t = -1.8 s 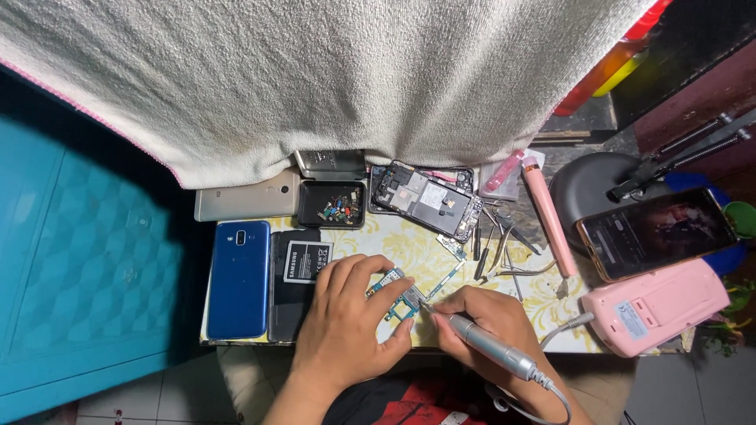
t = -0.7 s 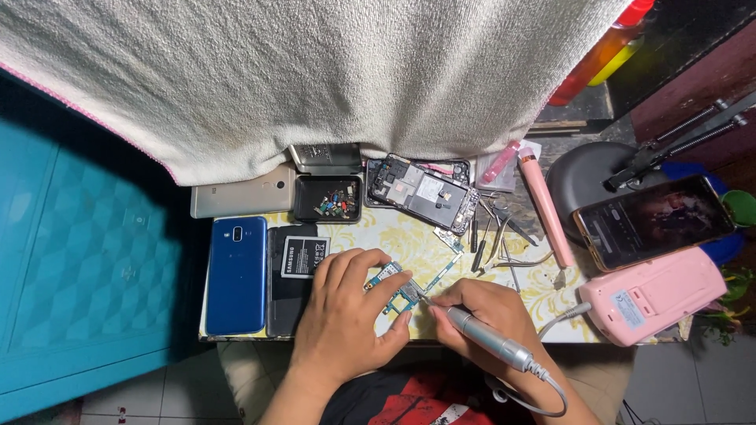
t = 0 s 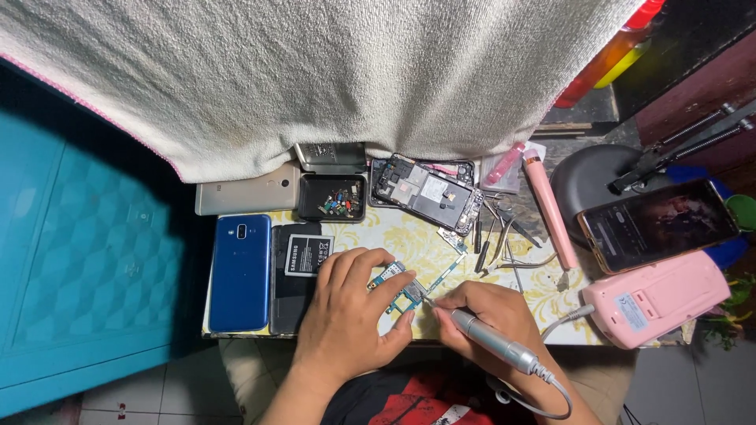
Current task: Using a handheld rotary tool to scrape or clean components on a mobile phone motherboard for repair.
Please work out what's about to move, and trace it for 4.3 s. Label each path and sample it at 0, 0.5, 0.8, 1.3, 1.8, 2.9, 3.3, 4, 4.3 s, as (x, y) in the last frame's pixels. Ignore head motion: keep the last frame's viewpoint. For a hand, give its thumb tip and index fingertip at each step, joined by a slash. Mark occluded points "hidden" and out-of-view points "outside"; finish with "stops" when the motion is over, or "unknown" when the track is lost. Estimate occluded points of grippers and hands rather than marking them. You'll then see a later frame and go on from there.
left hand: (409, 312)/(410, 276) (408, 313)/(407, 277) (408, 313)/(403, 280) (408, 312)/(403, 283) (408, 312)/(403, 281) (408, 311)/(394, 290) stops
right hand: (435, 313)/(446, 310) (434, 313)/(447, 308) (435, 313)/(444, 307) (431, 316)/(441, 307) (436, 313)/(447, 310) (432, 310)/(441, 303) (432, 309)/(439, 301) stops

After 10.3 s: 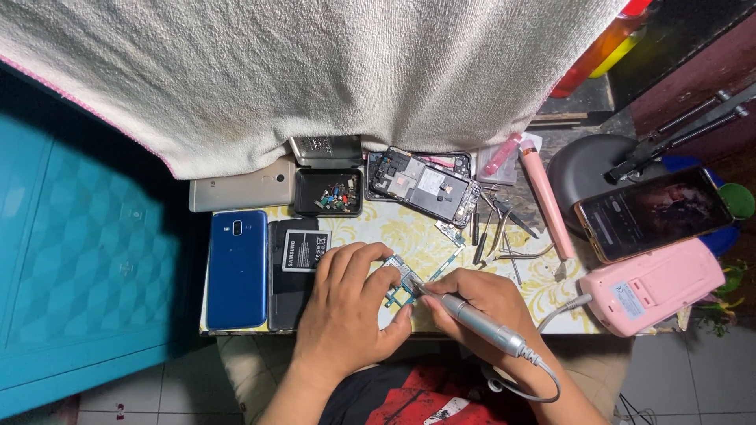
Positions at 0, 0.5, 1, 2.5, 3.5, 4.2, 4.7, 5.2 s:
left hand: (407, 306)/(392, 284) (406, 306)/(387, 290) (407, 305)/(386, 291) (409, 305)/(405, 276) stops
right hand: (426, 304)/(435, 293) (426, 301)/(435, 289) (435, 303)/(447, 301) stops

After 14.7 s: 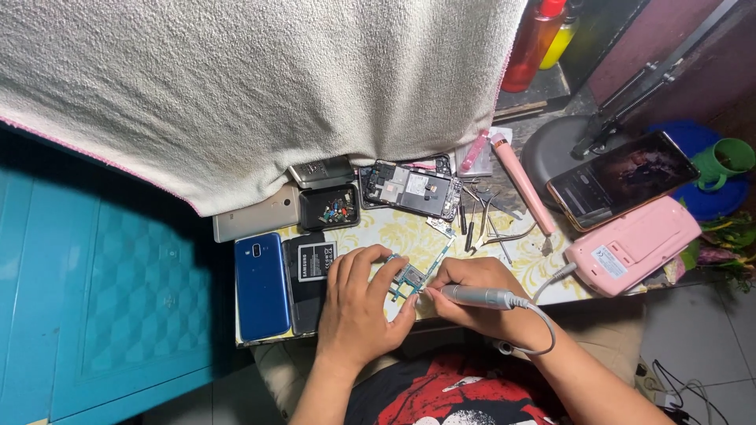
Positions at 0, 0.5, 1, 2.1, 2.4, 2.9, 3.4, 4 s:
silver corded rotary tool: (471, 296) (495, 301) (500, 323) (507, 314) (505, 314) (506, 315) (505, 318) (506, 324)
blue phone motherboard: (405, 279) (404, 284) (417, 275) (420, 272) (418, 271) (417, 271) (418, 273) (423, 273)
left hand: (410, 296)/(402, 262) (410, 310)/(401, 262) (418, 294)/(409, 261) (426, 290)/(418, 255) stops
right hand: (428, 295)/(440, 293) (448, 280)/(454, 281) (454, 307)/(460, 298) (457, 293)/(467, 293) (458, 294)/(465, 291) (457, 295)/(467, 297) (459, 296)/(469, 295) (459, 298)/(472, 300)

